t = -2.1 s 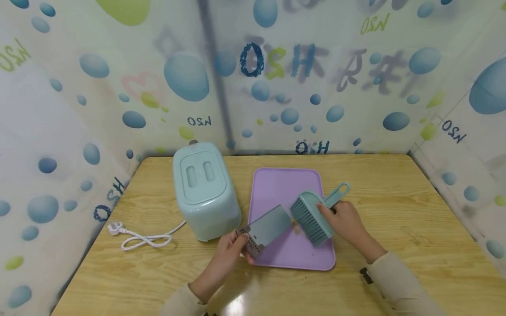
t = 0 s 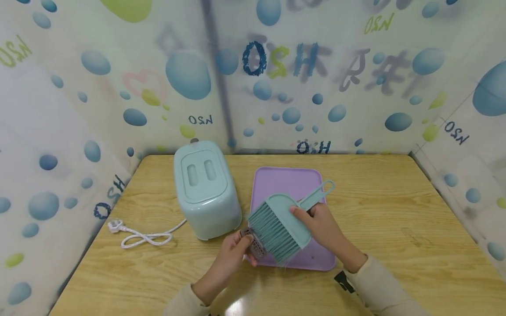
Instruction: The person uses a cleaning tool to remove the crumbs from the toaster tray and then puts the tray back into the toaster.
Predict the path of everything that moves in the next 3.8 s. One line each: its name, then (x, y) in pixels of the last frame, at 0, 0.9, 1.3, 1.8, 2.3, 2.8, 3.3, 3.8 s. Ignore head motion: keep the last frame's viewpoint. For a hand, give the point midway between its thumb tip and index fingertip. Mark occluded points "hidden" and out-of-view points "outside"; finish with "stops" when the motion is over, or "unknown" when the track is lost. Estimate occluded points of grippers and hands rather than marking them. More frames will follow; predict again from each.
metal crumb tray: (255, 243) (264, 236) (265, 235) (265, 232) (264, 228) (261, 225) (260, 221) (259, 220)
teal hand brush: (285, 222) (295, 214) (298, 212) (300, 210) (302, 212) (305, 215) (309, 217) (314, 219)
left hand: (252, 241) (249, 239) (248, 239) (247, 238) (246, 236) (243, 234) (243, 232) (242, 230)
right hand: (288, 211) (297, 208) (300, 208) (306, 213) (306, 215) (309, 217) (314, 219) (319, 221)

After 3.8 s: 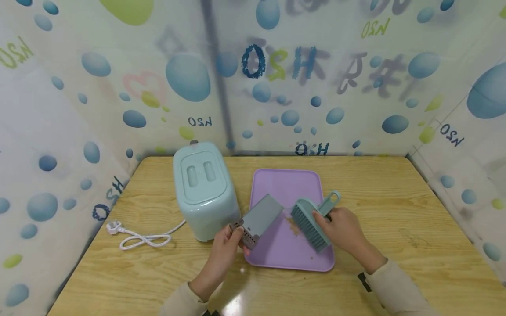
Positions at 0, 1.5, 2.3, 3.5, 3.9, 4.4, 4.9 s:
metal crumb tray: (258, 220) (249, 240) (254, 238) (263, 228) (262, 226) (260, 221) (259, 220)
teal hand brush: (313, 219) (281, 225) (288, 221) (304, 214) (306, 217) (308, 217) (311, 215)
right hand: (318, 221) (283, 209) (291, 208) (308, 216) (311, 219) (310, 217) (313, 214)

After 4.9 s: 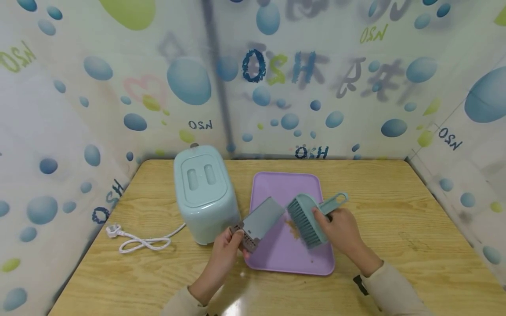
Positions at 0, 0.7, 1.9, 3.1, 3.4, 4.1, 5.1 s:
metal crumb tray: (259, 223) (255, 235) (253, 239) (265, 234) (264, 232) (260, 228) (263, 226)
teal hand brush: (311, 218) (295, 220) (289, 222) (304, 210) (303, 211) (308, 219) (310, 210)
right hand: (313, 216) (298, 208) (291, 211) (307, 207) (307, 210) (311, 219) (310, 208)

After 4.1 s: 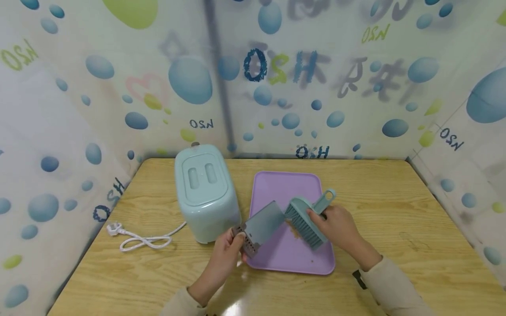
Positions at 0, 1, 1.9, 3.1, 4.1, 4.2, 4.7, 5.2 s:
metal crumb tray: (261, 227) (263, 225) (254, 236) (260, 234) (264, 233) (264, 233) (263, 230) (257, 225)
teal hand brush: (308, 219) (310, 210) (289, 218) (291, 214) (301, 209) (301, 208) (302, 211) (302, 215)
right hand: (311, 219) (311, 207) (291, 208) (293, 207) (303, 205) (303, 206) (305, 208) (303, 215)

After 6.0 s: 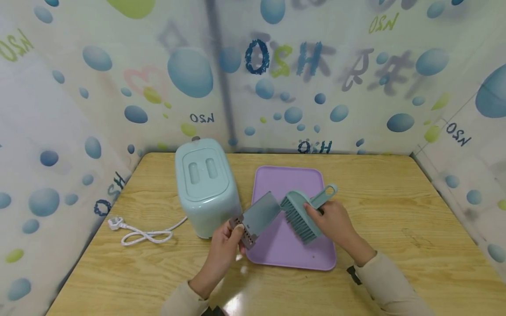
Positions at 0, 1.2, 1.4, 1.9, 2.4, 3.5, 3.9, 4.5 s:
metal crumb tray: (258, 218) (257, 218) (255, 222) (249, 229) (247, 227) (253, 220) (253, 219) (254, 216)
teal hand brush: (304, 212) (302, 212) (296, 214) (287, 217) (286, 219) (296, 211) (298, 211) (307, 216)
right hand: (305, 212) (302, 205) (297, 207) (290, 210) (290, 213) (297, 210) (301, 212) (305, 215)

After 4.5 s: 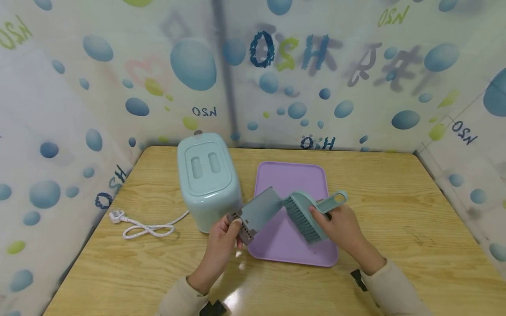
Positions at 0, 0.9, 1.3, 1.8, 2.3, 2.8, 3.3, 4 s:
teal hand brush: (310, 213) (326, 213) (327, 213) (336, 210) (363, 208) (388, 211) (394, 217) (390, 221)
right hand: (309, 212) (326, 209) (328, 208) (338, 207) (371, 210) (395, 208) (401, 216) (398, 219)

